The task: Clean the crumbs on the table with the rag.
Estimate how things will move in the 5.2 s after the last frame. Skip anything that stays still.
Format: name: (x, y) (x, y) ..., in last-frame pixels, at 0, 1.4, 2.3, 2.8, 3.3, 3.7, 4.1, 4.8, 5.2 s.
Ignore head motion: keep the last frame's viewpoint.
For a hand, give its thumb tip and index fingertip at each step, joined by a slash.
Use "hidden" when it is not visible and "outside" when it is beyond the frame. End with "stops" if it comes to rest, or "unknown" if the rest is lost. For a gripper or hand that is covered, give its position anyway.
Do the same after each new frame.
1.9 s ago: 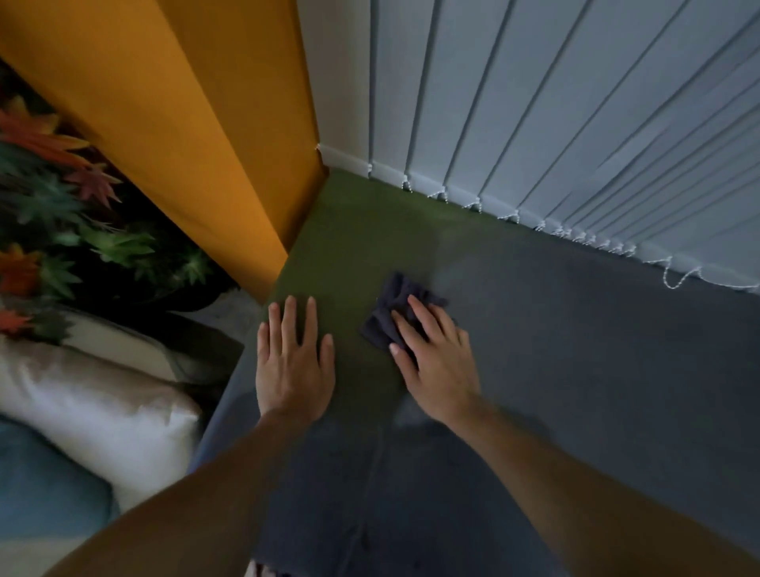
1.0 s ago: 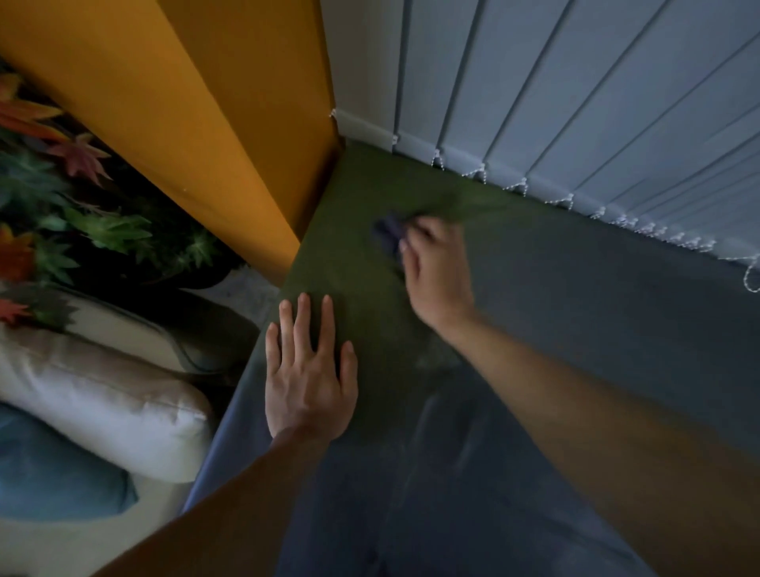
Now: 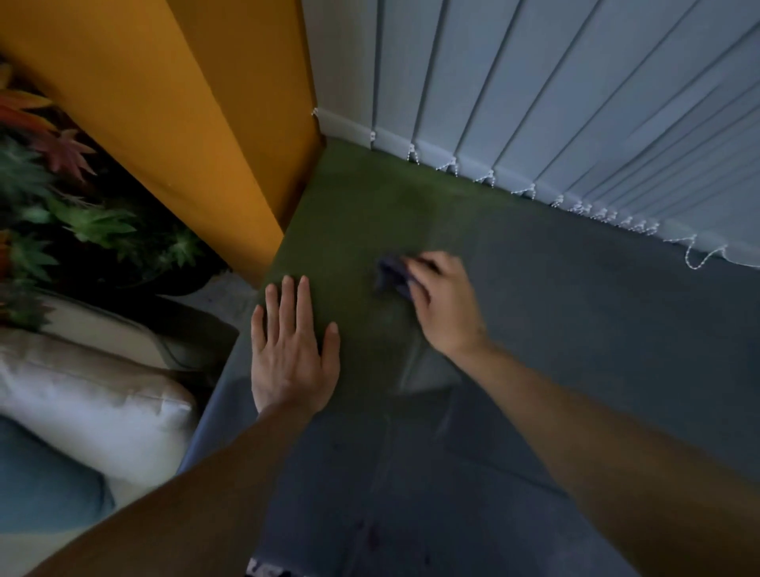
dark purple-gray rag: (399, 274) (351, 446) (385, 567) (449, 467) (492, 352) (498, 287) (509, 251) (467, 274) (499, 286)
left hand: (330, 326)/(298, 283) (283, 415)/(268, 372) (292, 428)/(288, 390) (351, 416)/(312, 400) (419, 365)/(393, 318) stops
right hand: (415, 281)/(408, 261) (374, 457)/(361, 429) (398, 576)/(374, 551) (465, 473)/(441, 444) (503, 356)/(491, 332) (508, 288)/(501, 274) (518, 249)/(516, 248) (465, 290)/(458, 268) (509, 298)/(495, 281)

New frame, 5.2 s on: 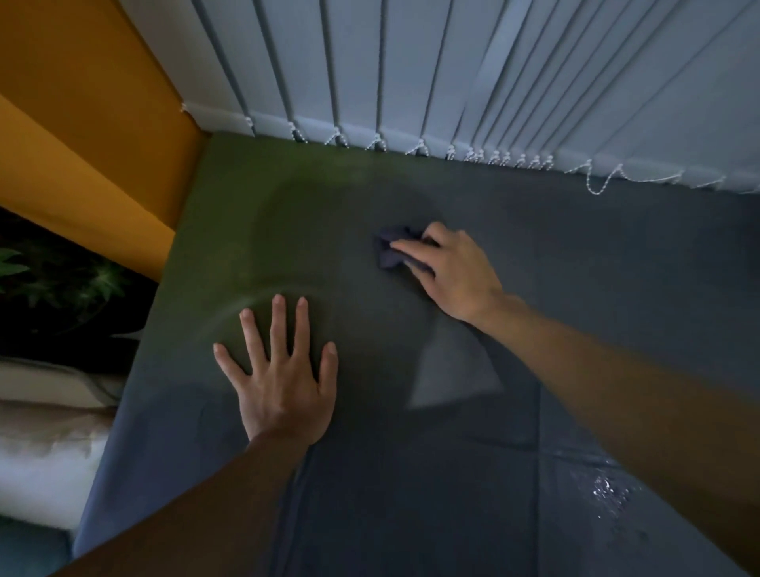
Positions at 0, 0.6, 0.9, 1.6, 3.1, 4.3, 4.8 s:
dark purple-gray rag: (399, 249) (550, 200) (480, 217) (486, 291) (654, 501) (701, 393) (606, 310)
left hand: (327, 343)/(298, 302) (429, 274)/(412, 232) (432, 274)/(412, 232) (421, 283)/(411, 242) (581, 412)/(584, 362) (552, 311)/(545, 273) (546, 294)/(546, 252)
right hand: (410, 259)/(396, 246) (552, 213)/(555, 192) (489, 230)/(475, 214) (484, 311)/(474, 288) (640, 525)/(642, 487) (682, 406)/(692, 378) (599, 330)/(593, 302)

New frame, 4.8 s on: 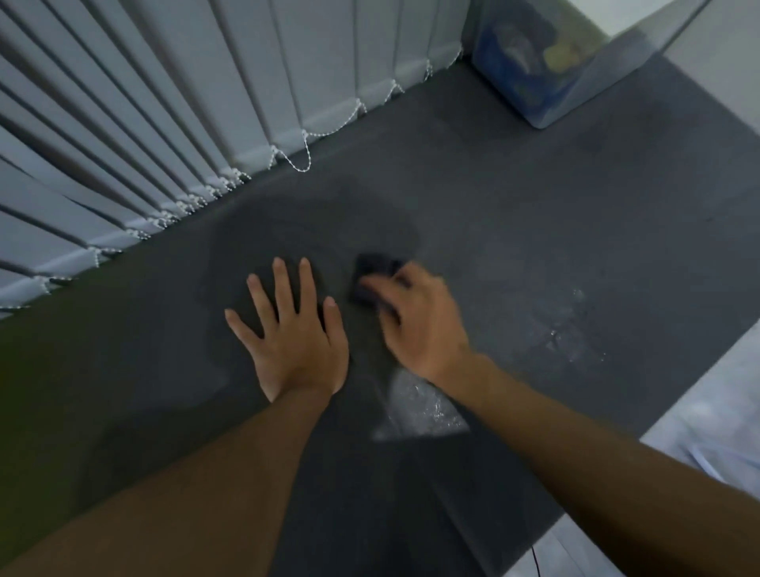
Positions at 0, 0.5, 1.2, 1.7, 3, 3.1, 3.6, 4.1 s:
dark purple-gray rag: (376, 278) (341, 228) (348, 195) (434, 169) (470, 223) (482, 239) (618, 273) (641, 309)
left hand: (324, 301)/(297, 262) (327, 300)/(298, 264) (329, 300)/(301, 261) (370, 240)/(343, 214) (396, 224)/(383, 193) (391, 230)/(384, 202) (457, 251)/(444, 209) (567, 256)/(553, 212)
right hand: (383, 300)/(363, 279) (350, 239)/(330, 238) (357, 209)/(341, 207) (441, 187)/(424, 168) (486, 237)/(459, 231) (501, 253)/(475, 247) (623, 299)/(605, 271) (640, 332)/(626, 304)

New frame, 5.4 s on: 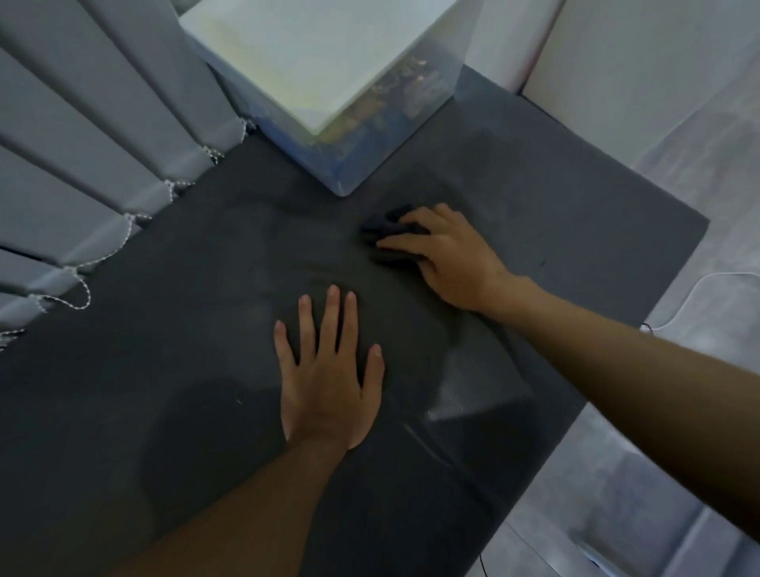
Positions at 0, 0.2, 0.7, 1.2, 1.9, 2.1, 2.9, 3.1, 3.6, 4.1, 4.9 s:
dark purple-gray rag: (393, 236) (455, 155) (463, 237) (512, 349) (557, 232) (575, 186) (523, 99) (467, 161) (601, 205) (589, 294) (448, 382)
left hand: (373, 346)/(344, 298) (373, 346)/(345, 298) (373, 348)/(357, 298) (403, 326)/(380, 285) (491, 280)/(458, 228) (492, 280)/(461, 229) (488, 280)/(457, 230) (488, 281)/(458, 231) (491, 282)/(460, 230) (447, 296)/(430, 266) (241, 404)/(215, 360)
right hand: (407, 246)/(383, 241) (472, 171)/(449, 151) (472, 255)/(448, 240) (535, 367)/(502, 353) (570, 252)/(546, 229) (595, 200)/(568, 180) (536, 114)/(511, 99) (489, 174)/(458, 164) (620, 223)/(593, 202) (596, 323)/(573, 291) (459, 411)/(437, 376)

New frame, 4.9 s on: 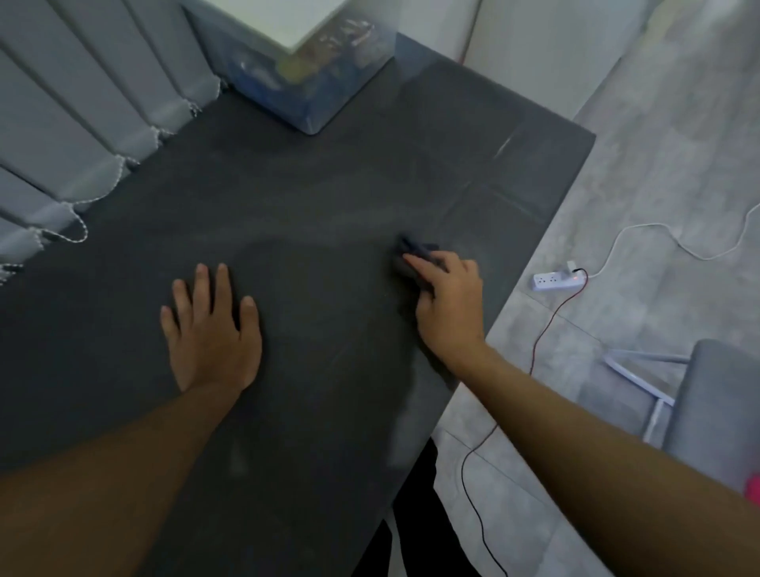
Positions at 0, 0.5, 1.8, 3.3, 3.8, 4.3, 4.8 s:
dark purple-gray rag: (418, 261) (366, 218) (184, 193) (449, 192) (468, 144) (442, 85) (468, 63)
left hand: (245, 301)/(217, 269) (243, 301)/(214, 266) (247, 303)/(218, 269) (411, 208)/(396, 173) (434, 206)/(408, 169) stops
right hand: (429, 283)/(409, 258) (375, 243)/(356, 220) (217, 202)/(191, 210) (466, 212)/(440, 199) (486, 155)/(462, 146) (456, 92)/(435, 79) (475, 79)/(457, 66)

